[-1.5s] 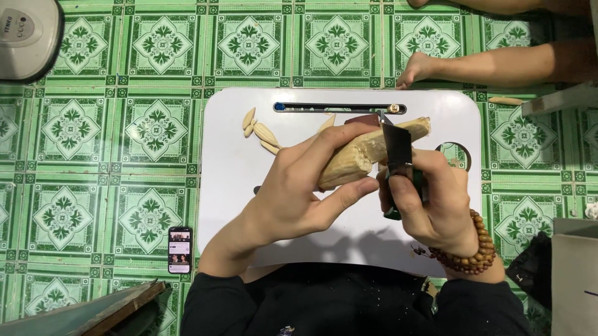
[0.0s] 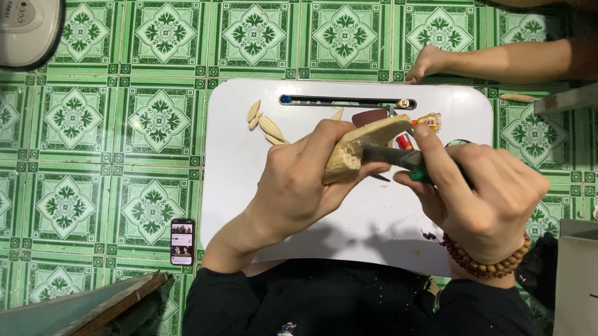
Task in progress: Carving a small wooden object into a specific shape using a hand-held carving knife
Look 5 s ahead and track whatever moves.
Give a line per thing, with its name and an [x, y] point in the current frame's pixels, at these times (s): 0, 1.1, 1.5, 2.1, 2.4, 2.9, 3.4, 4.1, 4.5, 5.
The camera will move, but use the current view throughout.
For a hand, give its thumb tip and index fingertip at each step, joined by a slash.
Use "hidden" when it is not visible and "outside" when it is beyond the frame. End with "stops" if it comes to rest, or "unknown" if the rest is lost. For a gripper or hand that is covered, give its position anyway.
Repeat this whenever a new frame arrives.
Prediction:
large pale wooden carving piece: [363, 145] [354, 137] [354, 133] [358, 136] [360, 139] [360, 137] [352, 142] [350, 141] [347, 142] [333, 110]
green utility knife with wide blade: [416, 163] hidden hidden hidden hidden hidden hidden hidden [392, 186] [501, 165]
left hand: [381, 175]/[356, 133] [376, 170]/[349, 134] [383, 169]/[355, 125] [380, 169]/[364, 122] [381, 175]/[363, 122] [379, 172]/[368, 127] [385, 167]/[356, 137] [387, 161]/[344, 144] [383, 156]/[338, 150] [347, 138]/[343, 99]
right hand: [399, 179]/[419, 127] [382, 169]/[401, 121] [389, 171]/[408, 120] [387, 177]/[399, 126] [390, 182]/[401, 132] [386, 177]/[400, 130] [393, 175]/[410, 125] [393, 171]/[418, 117] [411, 159]/[442, 113] [463, 132]/[421, 97]

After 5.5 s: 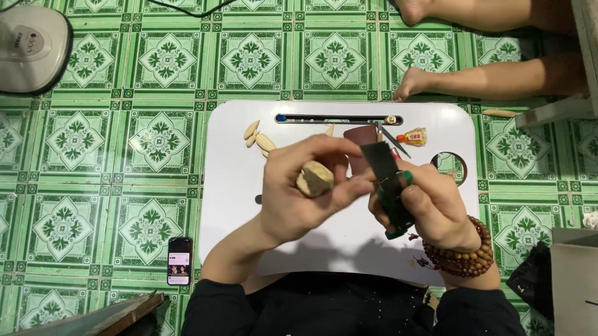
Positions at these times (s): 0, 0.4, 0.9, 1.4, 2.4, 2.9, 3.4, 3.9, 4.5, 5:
large pale wooden carving piece: [315, 178] [292, 171] [278, 140] [320, 153] [337, 168] [337, 167] [340, 173] [339, 171] [349, 168] [348, 179]
green utility knife with wide blade: hidden [338, 180] [316, 195] [331, 199] stops
left hand: [368, 188]/[356, 153] [339, 160]/[335, 159] [292, 149]/[279, 118] [335, 198]/[328, 123] [364, 191]/[338, 160] [366, 192]/[337, 163] [369, 196]/[339, 171] [369, 187]/[328, 172] [372, 188]/[335, 165] [379, 206]/[336, 169]
right hand: [409, 192]/[367, 182] [386, 186]/[361, 179] [335, 200]/[338, 179] [355, 179]/[357, 180] [365, 195]/[362, 174] [366, 197]/[353, 178] [371, 194]/[359, 174] [369, 195]/[376, 209] [376, 195]/[376, 191] [386, 200]/[387, 200]

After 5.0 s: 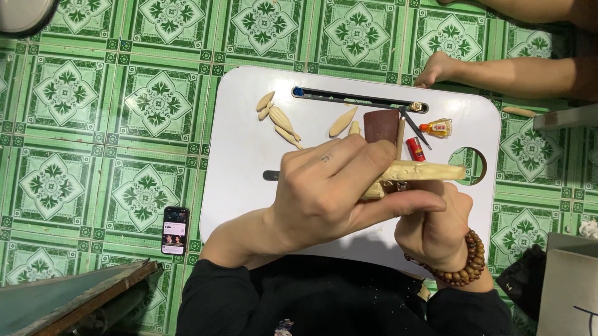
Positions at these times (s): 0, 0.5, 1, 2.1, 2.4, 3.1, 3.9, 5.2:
large pale wooden carving piece: [400, 173] [398, 169] [398, 170] [397, 141] [405, 151] [401, 155] [404, 155] [429, 155]
slim black craft knife with metal tip: [402, 188] [394, 187] [392, 185] [415, 179] [404, 176] [410, 178] [409, 178] [478, 148]
left hand: [437, 209]/[386, 160] [436, 190]/[376, 163] [431, 186]/[379, 166] [428, 207]/[400, 127] [420, 188]/[401, 131] [411, 179]/[403, 128] [412, 175]/[398, 136] [403, 151]/[422, 114]
right hand: [415, 195]/[414, 194] [412, 195]/[415, 209] [405, 196]/[405, 202] [422, 182]/[413, 178] [411, 188]/[405, 171] [408, 180]/[403, 166] [407, 181]/[409, 169] [426, 177]/[422, 166]

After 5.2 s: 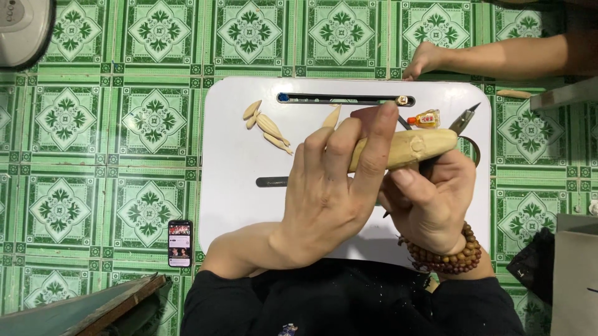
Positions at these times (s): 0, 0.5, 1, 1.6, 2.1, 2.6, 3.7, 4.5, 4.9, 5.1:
large pale wooden carving piece: [400, 149] [354, 124] [368, 144] [365, 153] [365, 153] [370, 153] [379, 152] [383, 158] [378, 152] [378, 152]
slim black craft knife with metal tip: [448, 138] [441, 152] [386, 165] [388, 172] [384, 173] [384, 171] hidden hidden [404, 190] [404, 192]
left hand: [374, 148]/[385, 110] [341, 157]/[353, 100] [392, 184]/[369, 126] [392, 179]/[364, 144] [389, 177]/[364, 138] [391, 172]/[361, 139] [390, 165]/[371, 139] [394, 174]/[373, 144] [405, 174]/[367, 139] [404, 175]/[364, 143]
right hand: [400, 171]/[398, 161] [383, 155]/[387, 153] [396, 176]/[382, 153] [385, 185]/[380, 159] [381, 183]/[380, 157] [385, 185]/[380, 178] [387, 184]/[388, 188] [387, 186]/[395, 204] [395, 181]/[386, 164] [393, 180]/[386, 158]

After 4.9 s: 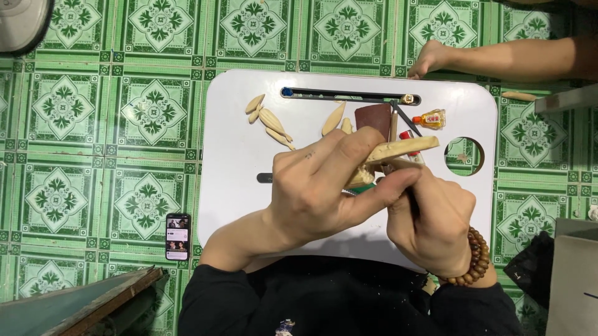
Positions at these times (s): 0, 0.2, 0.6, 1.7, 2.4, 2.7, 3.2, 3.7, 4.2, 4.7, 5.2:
large pale wooden carving piece: [387, 152] [387, 152] [391, 155] [384, 140] [380, 133] [373, 137] [382, 139] [379, 139] [383, 139] [375, 140] [370, 145]
slim black craft knife with metal tip: [409, 191] [409, 193] [408, 189] [404, 177] [398, 154] [394, 154] [396, 159] [394, 157] [391, 156] [386, 156] [396, 152]
left hand: [414, 176]/[376, 138] [414, 177]/[373, 142] [400, 166]/[382, 141] [406, 159]/[377, 126] [392, 163]/[375, 120] [388, 161]/[378, 119] [392, 165]/[381, 124] [397, 164]/[387, 123] [394, 165]/[385, 123] [389, 165]/[379, 122] [394, 165]/[372, 134]
right hand: [400, 182]/[392, 164] [398, 181]/[392, 158] [390, 183]/[402, 205] [393, 169]/[393, 180] [402, 161]/[398, 137] [399, 162]/[395, 138] [404, 165]/[403, 142] [406, 168]/[403, 140] [401, 169]/[402, 138] [399, 162]/[396, 142] [403, 166]/[410, 137]

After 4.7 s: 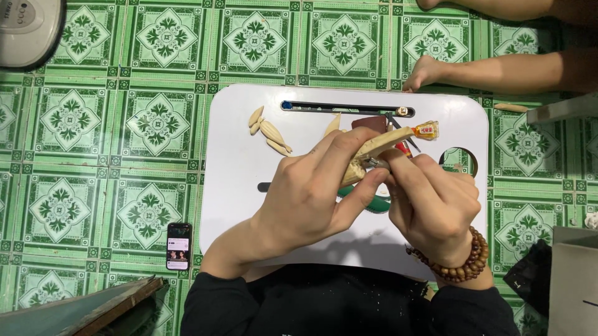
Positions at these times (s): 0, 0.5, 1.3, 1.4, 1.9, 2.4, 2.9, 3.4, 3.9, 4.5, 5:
large pale wooden carving piece: [369, 149] [365, 154] [361, 143] [362, 144] [359, 149] [356, 153] [355, 155] [358, 152] [358, 152] [355, 156] [351, 163]
slim black craft knife with metal tip: [380, 164] [390, 160] [418, 153] [413, 153] [402, 157] [399, 160] [398, 160] [393, 160] [394, 158] [393, 162] [397, 167]
left hand: [382, 172]/[373, 133] [387, 172]/[366, 144] [375, 159]/[374, 123] [375, 159]/[376, 126] [384, 164]/[381, 127] [384, 163]/[372, 142] [384, 165]/[370, 145] [379, 162]/[374, 133] [382, 163]/[373, 133] [382, 167]/[370, 143] [385, 177]/[364, 162]
right hand: [392, 170]/[389, 151] [396, 173]/[402, 146] [418, 156]/[412, 132] [413, 158]/[409, 134] [403, 164]/[400, 139] [399, 168]/[398, 139] [399, 167]/[398, 137] [396, 165]/[396, 136] [397, 164]/[398, 136] [396, 166]/[397, 138] [402, 175]/[401, 141]

